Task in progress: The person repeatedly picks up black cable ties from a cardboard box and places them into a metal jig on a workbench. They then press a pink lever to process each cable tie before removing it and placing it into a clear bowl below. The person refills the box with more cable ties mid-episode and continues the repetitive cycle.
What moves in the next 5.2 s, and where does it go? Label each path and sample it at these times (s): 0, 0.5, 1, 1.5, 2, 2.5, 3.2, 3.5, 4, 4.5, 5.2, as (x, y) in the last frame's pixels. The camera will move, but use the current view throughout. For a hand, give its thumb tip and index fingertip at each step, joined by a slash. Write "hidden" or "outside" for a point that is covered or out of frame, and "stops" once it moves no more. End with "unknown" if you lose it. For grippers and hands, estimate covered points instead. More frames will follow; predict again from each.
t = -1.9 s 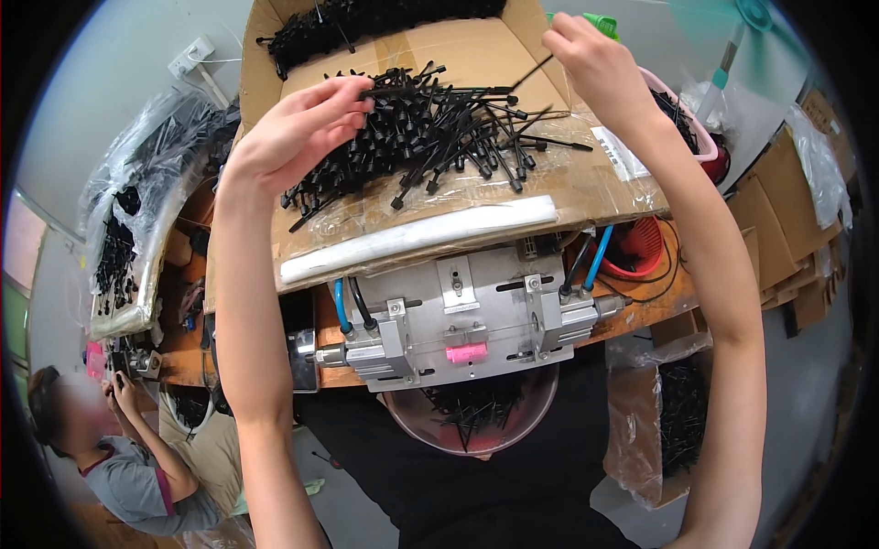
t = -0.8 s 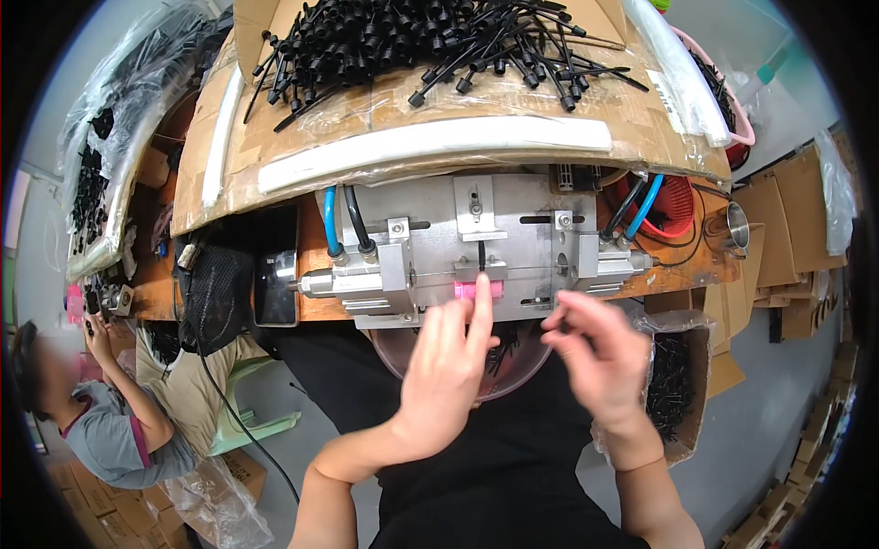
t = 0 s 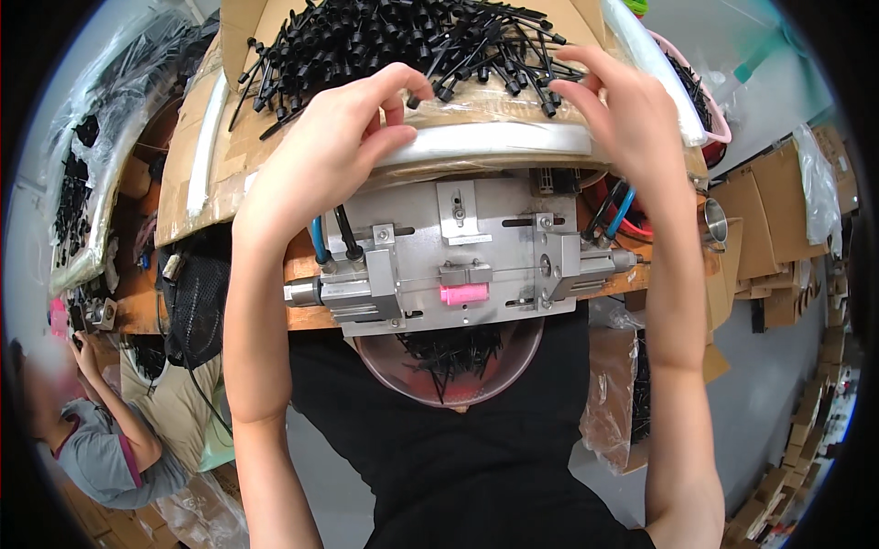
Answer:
black cable tie: (433, 74) (387, 131) (461, 279) (468, 277) (466, 277) hidden hidden hidden hidden hidden hidden
black cable tie: hidden (585, 74) (669, 167) (677, 200) (519, 288) (466, 288) hidden hidden hidden hidden hidden
black cable tie: hidden hidden hidden hidden hidden hidden (487, 10) outside hidden hidden hidden
black cable tie: hidden hidden hidden hidden hidden hidden hidden (534, 16) (544, 90) (662, 146) hidden
left hand: (406, 133)/(419, 104) (381, 139)/(395, 127) (459, 360)/(470, 300) (456, 352)/(470, 285) (454, 354)/(462, 286) (422, 366)/(411, 302) (468, 11)/(469, 11) outside (427, 316)/(435, 300) (518, 93)/(531, 56) (510, 99)/(501, 85)
right hand: (566, 85)/(567, 60) (656, 55)/(632, 36) (720, 219)/(688, 189) (704, 282)/(691, 240) (507, 347)/(517, 301) (465, 344)/(467, 295) (540, 46)/(530, 29) (571, 13)/(565, 7) (550, 119)/(542, 103) (682, 123)/(671, 114) (531, 62)/(541, 54)

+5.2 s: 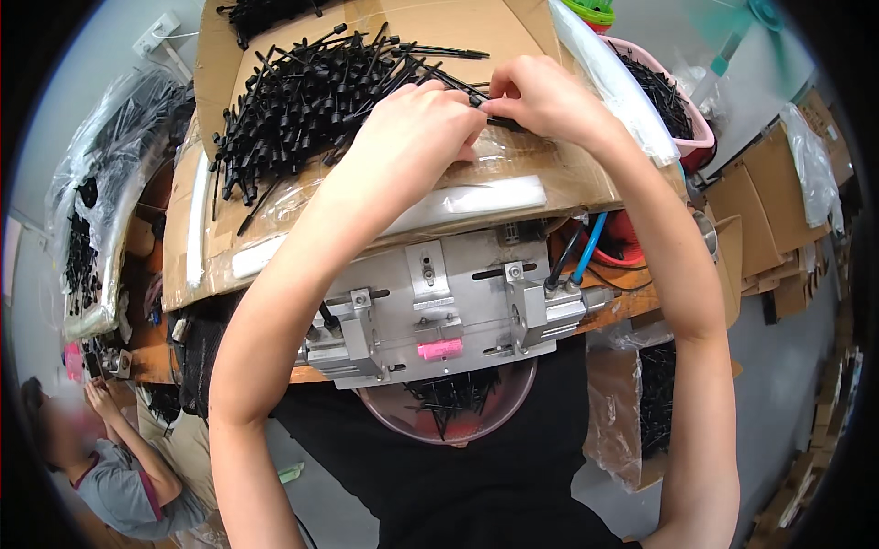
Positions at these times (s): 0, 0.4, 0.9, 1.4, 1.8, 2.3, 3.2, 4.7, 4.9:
black cable tie: hidden (388, 150) (394, 282) (446, 323) (448, 323) hidden hidden hidden hidden
black cable tie: (467, 91) (454, 42) (610, 65) (636, 205) (609, 256) (471, 344) (442, 345) hidden hidden
black cable tie: hidden hidden (376, 223) (418, 323) (418, 323) (448, 320) (327, 207) hidden hidden
black cable tie: hidden hidden hidden hidden hidden hidden hidden (394, 169) (382, 186)
black cable tie: hidden hidden hidden hidden hidden hidden hidden (510, 117) (564, 99)
left hand: (468, 151)/(457, 138) (381, 204)/(387, 187) (411, 352)/(390, 284) (454, 385)/(448, 338) (454, 386)/(451, 342) (403, 315)/(407, 294) (321, 263)/(330, 230) (348, 211)/(355, 196) (340, 239)/(353, 213)
right hand: (490, 104)/(500, 93) (505, 18)/(492, 12) (654, 94)/(623, 75) (659, 272)/(650, 229) (596, 321)/(608, 297) (469, 390)/(467, 350) (469, 378)/(456, 338) (551, 126)/(547, 108) (616, 82)/(596, 88)

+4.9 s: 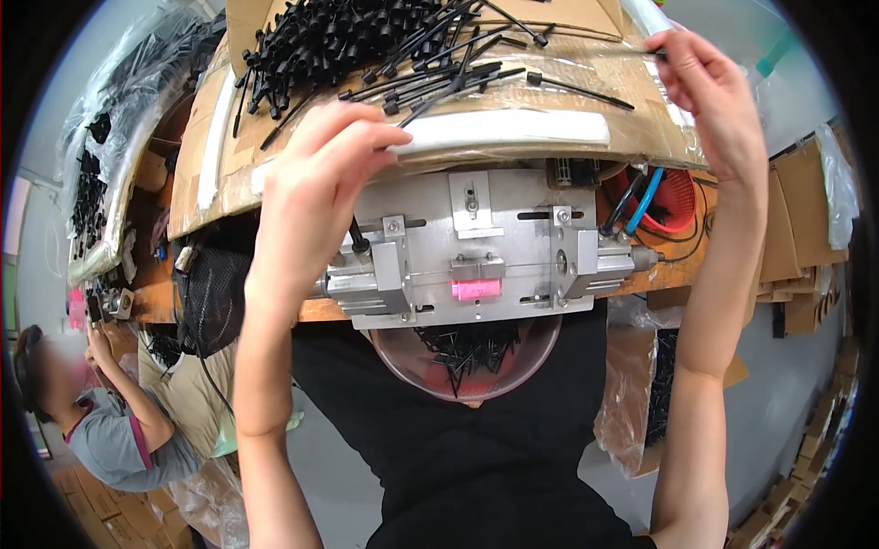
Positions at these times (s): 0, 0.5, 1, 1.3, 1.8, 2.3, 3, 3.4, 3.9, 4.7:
black cable tie: (430, 103) (476, 268) hidden hidden hidden hidden hidden hidden hidden hidden
black cable tie: (618, 52) (692, 84) (478, 289) (482, 284) hidden hidden hidden hidden hidden hidden
black cable tie: hidden hidden hidden hidden (400, 115) (479, 271) (477, 286) hidden hidden hidden
black cable tie: (580, 89) (580, 89) (580, 89) (580, 89) (550, 103) (658, 87) (695, 159) (696, 144) (639, 208) (475, 288)
black cable tie: hidden hidden hidden hidden hidden (446, 99) (462, 104) (418, 28) (478, 277) hidden
left hand: (375, 157)/(396, 126) (470, 339)/(482, 283) (445, 352)/(433, 287) (372, 225)/(390, 171) (361, 139)/(377, 120) (467, 345)/(484, 287) (429, 131)/(442, 108) (404, 9)/(412, 11) (471, 350)/(480, 293) (404, 109)/(415, 100)
right hand: (672, 44)/(650, 48) (730, 163)/(722, 128) (476, 339)/(478, 287) (501, 326)/(492, 270) (560, 99)/(562, 94) (678, 86)/(667, 55) (705, 225)/(697, 189) (747, 187)/(714, 156) (649, 262)/(642, 231) (471, 339)/(472, 290)

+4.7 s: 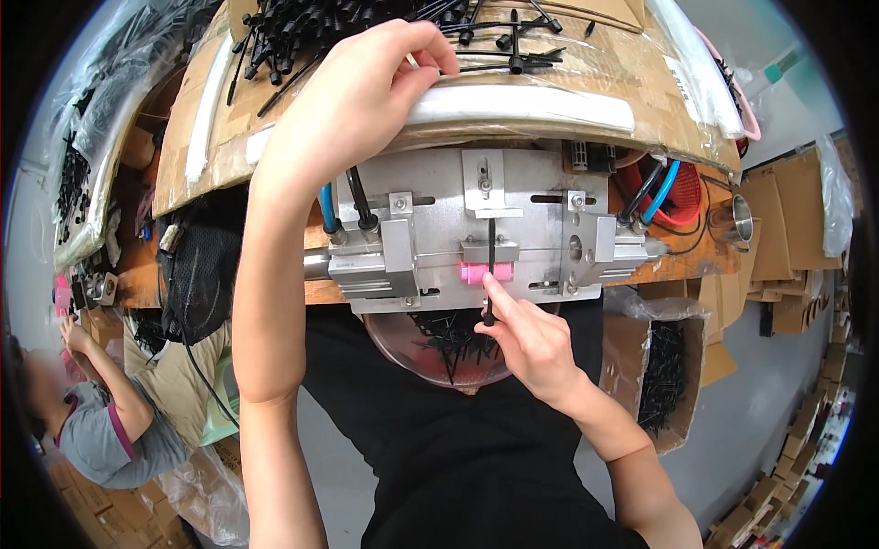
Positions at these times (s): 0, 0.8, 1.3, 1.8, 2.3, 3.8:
black cable tie: (472, 69) (481, 256) (496, 265) hidden hidden hidden
black cable tie: hidden (728, 25) (554, 260) (493, 267) (487, 271) hidden
black cable tie: hidden (483, 51) (483, 51) (475, 66) (463, 244) hidden
black cable tie: hidden hidden hidden hidden (416, 63) (439, 143)
left hand: (428, 74)/(439, 67) (466, 339)/(487, 278) (481, 204)/(513, 152) (430, 90)/(445, 79) (448, 330)/(468, 264) (397, 249)/(422, 172)
right hand: (479, 324)/(486, 272) (755, 47)/(719, 16) (527, 327)/(550, 276) (494, 324)/(491, 268) outside (560, 50)/(558, 36)

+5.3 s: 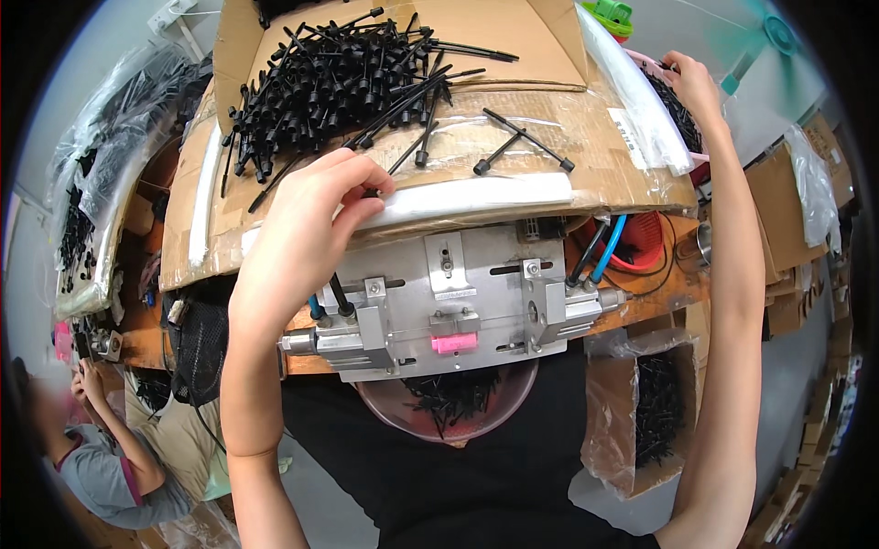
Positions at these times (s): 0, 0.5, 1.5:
black cable tie: (405, 156) (404, 162) (463, 320)
black cable tie: (662, 67) (669, 77) (628, 131)
left hand: (374, 205)/(383, 189) (367, 214)/(381, 194) (463, 386)/(463, 341)
right hand: (666, 71)/(667, 61) (667, 77)/(668, 68) (705, 184)/(671, 146)

